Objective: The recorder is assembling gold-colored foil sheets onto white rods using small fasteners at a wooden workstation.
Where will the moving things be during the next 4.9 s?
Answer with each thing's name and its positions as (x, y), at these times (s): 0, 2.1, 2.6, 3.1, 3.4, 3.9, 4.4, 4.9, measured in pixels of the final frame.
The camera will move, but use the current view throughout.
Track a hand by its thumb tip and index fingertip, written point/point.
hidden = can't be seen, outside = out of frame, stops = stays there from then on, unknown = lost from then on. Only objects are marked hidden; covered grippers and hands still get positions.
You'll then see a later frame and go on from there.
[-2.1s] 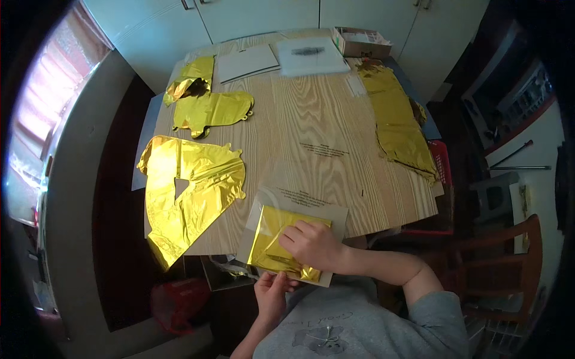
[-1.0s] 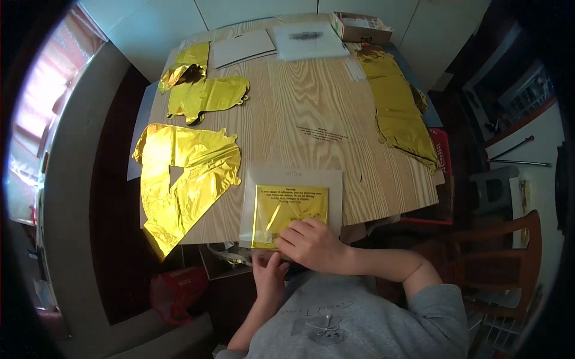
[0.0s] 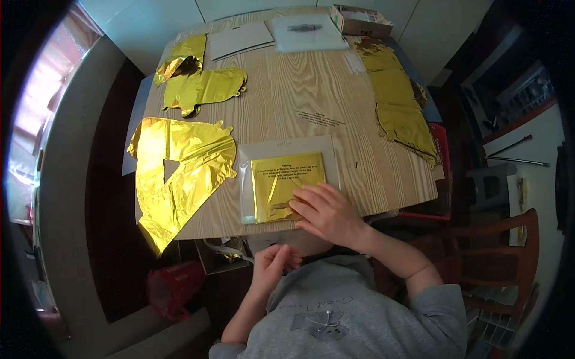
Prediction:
clear packet with folded gold foil balloon: (288, 184) (287, 168) stops
empty clear plastic bag with warning text: (320, 121) (356, 73) (358, 64) (310, 25) (311, 27) hidden hidden hidden
left hand: (289, 248)/(294, 249) (273, 104)/(269, 96) (281, 77)/(283, 77) (267, 38)/(270, 41) (278, 35)/(277, 42) (259, 83)/(259, 72) (280, 293)/(281, 285) (268, 282)/(266, 282)
right hand: (303, 224)/(298, 205) (343, 57)/(325, 25) (345, 50)/(338, 32) (345, 96)/(344, 81) (366, 152)/(360, 136) (384, 251)/(376, 247) (361, 270)/(355, 264) (368, 260)/(371, 255)

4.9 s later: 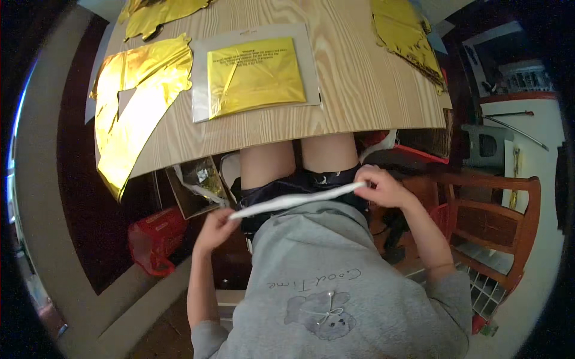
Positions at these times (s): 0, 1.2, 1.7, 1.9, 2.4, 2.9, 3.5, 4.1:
bundle of white ribbons: (296, 200) (296, 164) stops
left hand: (240, 220)/(238, 219) (287, 183)/(295, 166) (288, 183)/(294, 162) (288, 182)/(294, 161) (290, 180)/(296, 161) (291, 166)/(292, 157) (292, 168)/(288, 161) (288, 179)/(286, 176)
right hand: (356, 193)/(359, 188) (305, 158)/(307, 147) (303, 158)/(306, 148) (304, 156)/(306, 146) (305, 160)/(306, 151) (306, 159)/(306, 150) (306, 162)/(306, 157) (309, 162)/(309, 152)

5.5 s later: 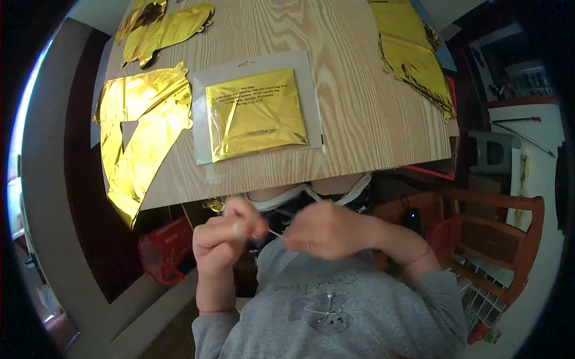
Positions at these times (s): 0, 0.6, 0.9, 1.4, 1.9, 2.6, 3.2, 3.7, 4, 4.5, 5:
single white ribbon: (261, 230) (280, 217) (283, 209) (274, 228) (280, 234) (292, 237) (286, 242) (293, 222) (294, 221) (293, 218) (289, 231)
left hand: (258, 252)/(264, 245) (275, 243)/(281, 234) (276, 234)/(281, 228) (276, 252)/(282, 243) (278, 242)/(284, 234) (277, 231)/(290, 221) (283, 239)/(291, 233) (286, 227)/(293, 221) (291, 228)/(297, 224) (289, 227)/(295, 222) (283, 233)/(290, 236)
right hand: (293, 242)/(297, 239) (298, 244)/(301, 238) (298, 248)/(302, 242) (299, 240)/(303, 236) (296, 229)/(300, 224) (298, 226)/(302, 222) (300, 223)/(304, 216) (299, 216)/(307, 214) (298, 215)/(297, 207) (301, 214)/(295, 211) (306, 220)/(294, 222)

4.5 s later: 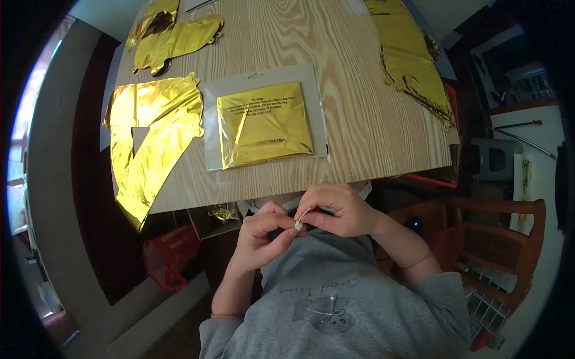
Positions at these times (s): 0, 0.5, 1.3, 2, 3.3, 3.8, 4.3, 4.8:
clear packet with folded gold foil balloon: (264, 122) (264, 122) (264, 122) (264, 122) (267, 124) (269, 141) (273, 134) (277, 134)
single white ribbon: (298, 224) (295, 236) (297, 224) (291, 212) (304, 203) (318, 208) (310, 212) (281, 172)
left hand: (295, 233)/(301, 228) (289, 239)/(295, 241) (295, 231)/(300, 229) (288, 219)/(296, 215) (257, 171)/(257, 151) (267, 189)/(266, 174) (263, 181)/(261, 181) (262, 168)/(258, 170)
right hand: (306, 220)/(301, 217) (312, 226)/(300, 227) (302, 221)/(308, 214) (301, 219)/(293, 205) (314, 205)/(315, 198) (327, 209)/(327, 202) (319, 212)/(320, 204) (296, 186)/(293, 180)

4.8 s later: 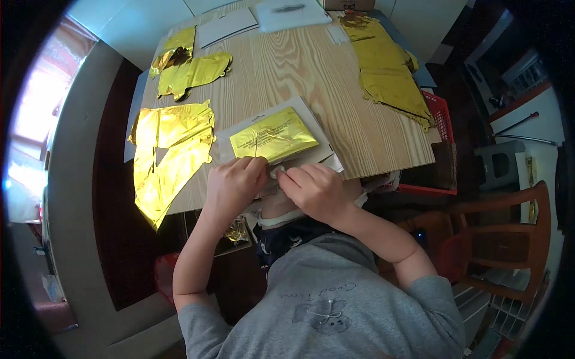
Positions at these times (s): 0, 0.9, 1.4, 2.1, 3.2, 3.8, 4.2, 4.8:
left hand: (262, 169)/(258, 170) (270, 172)/(268, 169) (272, 182)/(267, 180) (299, 162)/(298, 128) (296, 180)/(293, 126) (285, 173)/(286, 141) (285, 164)/(291, 145) (285, 165)/(292, 143)
right hand: (291, 183)/(287, 178) (288, 202)/(287, 191) (281, 208)/(284, 182) (344, 75)/(342, 74) (345, 138)/(346, 138) (315, 203)/(310, 194) (321, 175)/(322, 167) (318, 173)/(309, 158)

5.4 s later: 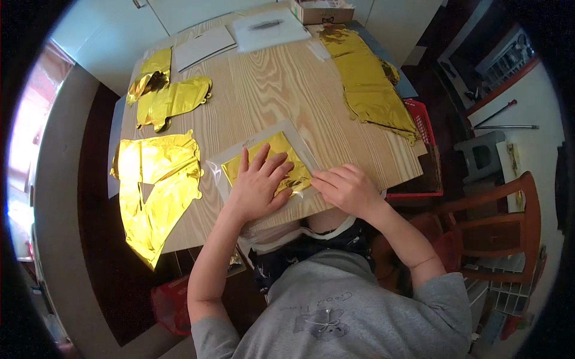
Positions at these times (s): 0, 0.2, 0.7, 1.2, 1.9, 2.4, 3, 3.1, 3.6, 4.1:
clear packet with folded gold foil balloon: (267, 169) (264, 168) (264, 147) (267, 142) (274, 145) (282, 155) (283, 174) stops
left hand: (288, 189)/(289, 164) (287, 186)/(289, 163) (281, 150)/(284, 137) (283, 143)/(286, 131) (288, 151)/(293, 137) (271, 198)/(273, 170) (258, 238)/(257, 224) (256, 235)/(257, 226) (250, 225)/(250, 224) (249, 218)/(244, 223)
right hand: (326, 190)/(319, 180) (321, 196)/(315, 186) (266, 221)/(262, 215) (256, 206)/(257, 202) (438, 150)/(432, 148) (346, 212)/(336, 178) (347, 205)/(344, 191) (348, 204)/(345, 191) (341, 195)/(346, 192) (338, 190)/(344, 190)

